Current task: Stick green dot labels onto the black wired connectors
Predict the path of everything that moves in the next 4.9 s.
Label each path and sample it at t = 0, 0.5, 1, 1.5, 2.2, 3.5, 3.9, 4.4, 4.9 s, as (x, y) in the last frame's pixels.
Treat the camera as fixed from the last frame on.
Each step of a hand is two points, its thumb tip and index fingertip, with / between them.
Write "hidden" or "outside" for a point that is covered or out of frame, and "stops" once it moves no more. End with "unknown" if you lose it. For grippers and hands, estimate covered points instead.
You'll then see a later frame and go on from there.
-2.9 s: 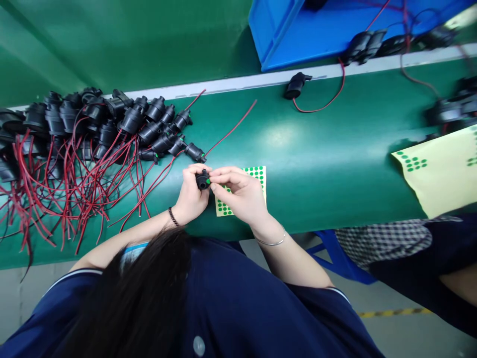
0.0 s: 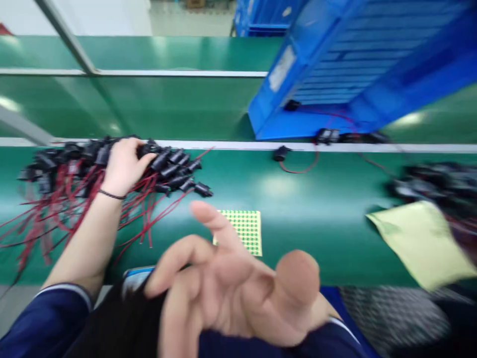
black wired connector: (281, 154) (281, 154) (280, 156) (250, 163) (209, 204) (210, 214) stops
left hand: (158, 157)/(146, 150) (166, 166)/(150, 141) unknown

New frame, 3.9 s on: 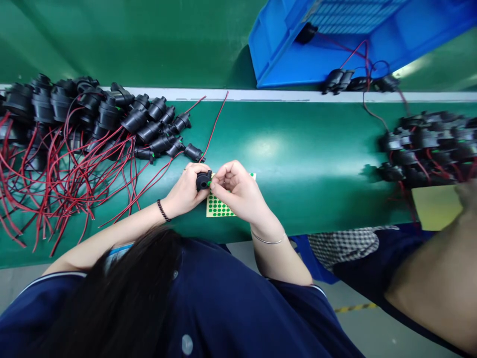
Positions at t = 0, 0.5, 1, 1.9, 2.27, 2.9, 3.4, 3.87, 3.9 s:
left hand: (207, 185)/(208, 173) (210, 186)/(209, 175) (209, 185)/(209, 176) (207, 182)/(202, 174) (207, 181)/(201, 176) (206, 180)/(202, 178) (206, 180)/(198, 172) (204, 180)/(201, 177) (204, 180)/(201, 177)
right hand: (210, 185)/(218, 180) (210, 187)/(217, 178) (210, 189)/(211, 179) (211, 182)/(207, 185) (211, 184)/(204, 186) (212, 184)/(207, 188) (210, 182)/(205, 182) (211, 183)/(206, 186) (211, 183)/(205, 186)

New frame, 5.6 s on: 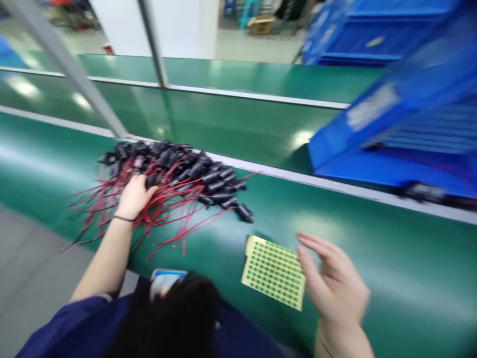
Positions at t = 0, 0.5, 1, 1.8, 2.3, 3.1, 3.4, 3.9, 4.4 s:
black wired connector: (412, 190) (411, 185) (369, 183) (263, 224) (263, 230) (266, 236) (267, 237) (269, 239) (275, 242)
right hand: (292, 244)/(291, 238) (395, 196)/(397, 194) (367, 175)/(366, 187) (268, 243)/(264, 239) (268, 242)/(265, 245) (262, 243)/(267, 243) (263, 242)/(273, 240) (265, 244)/(276, 244) (267, 244)/(276, 243)

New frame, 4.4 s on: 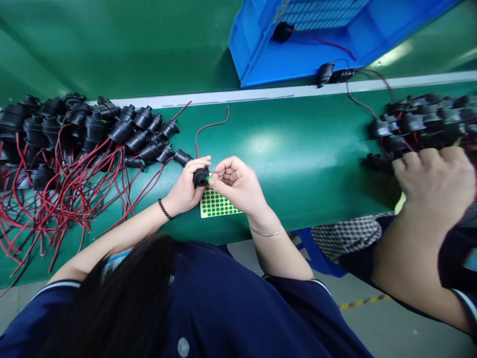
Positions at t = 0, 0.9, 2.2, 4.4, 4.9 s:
black wired connector: (200, 177) (198, 177) (195, 178) (174, 178) (182, 158)
left hand: (208, 182)/(207, 169) (205, 179)/(202, 172) (204, 179)/(197, 172) (172, 190)/(165, 180) (187, 171)/(183, 157)
right hand: (208, 181)/(216, 175) (211, 180)/(206, 184) (207, 181)/(203, 185) unknown

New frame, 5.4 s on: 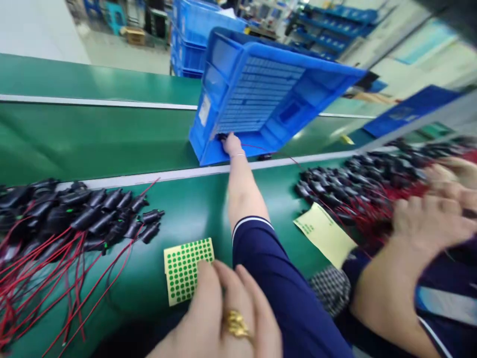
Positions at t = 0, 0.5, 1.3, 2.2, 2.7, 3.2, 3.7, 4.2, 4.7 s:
black wired connector: (222, 137) (224, 179) (152, 261) (156, 254) (156, 255) (156, 254) (158, 256) (158, 258) (157, 262)
left hand: (269, 350)/(303, 321) (208, 264)/(211, 226) (167, 257)/(159, 246) (169, 255)/(164, 245) (171, 256)/(164, 245) (163, 257)/(159, 245) (161, 256)/(163, 247) (162, 257)/(162, 249) (160, 260)/(161, 252)
right hand: (227, 142)/(231, 139) (221, 182)/(220, 177) (198, 229)/(196, 229) (190, 249)/(188, 246) (186, 246)/(185, 249) (169, 259)/(171, 260) (167, 262)/(169, 262) (169, 262)/(168, 264) (163, 265)/(169, 254)

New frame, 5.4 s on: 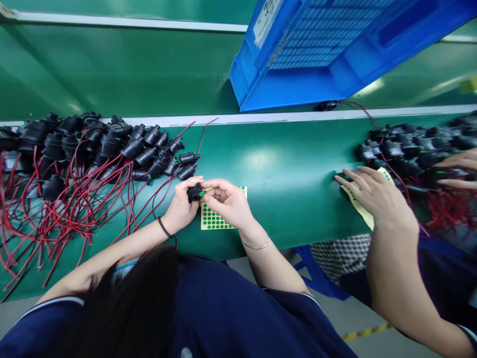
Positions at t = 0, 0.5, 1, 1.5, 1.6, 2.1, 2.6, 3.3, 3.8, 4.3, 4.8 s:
right hand: (201, 198)/(202, 188) (205, 199)/(200, 202) (205, 198)/(200, 200) (204, 198)/(200, 197) (205, 197)/(202, 197) (198, 199)/(198, 201) stops

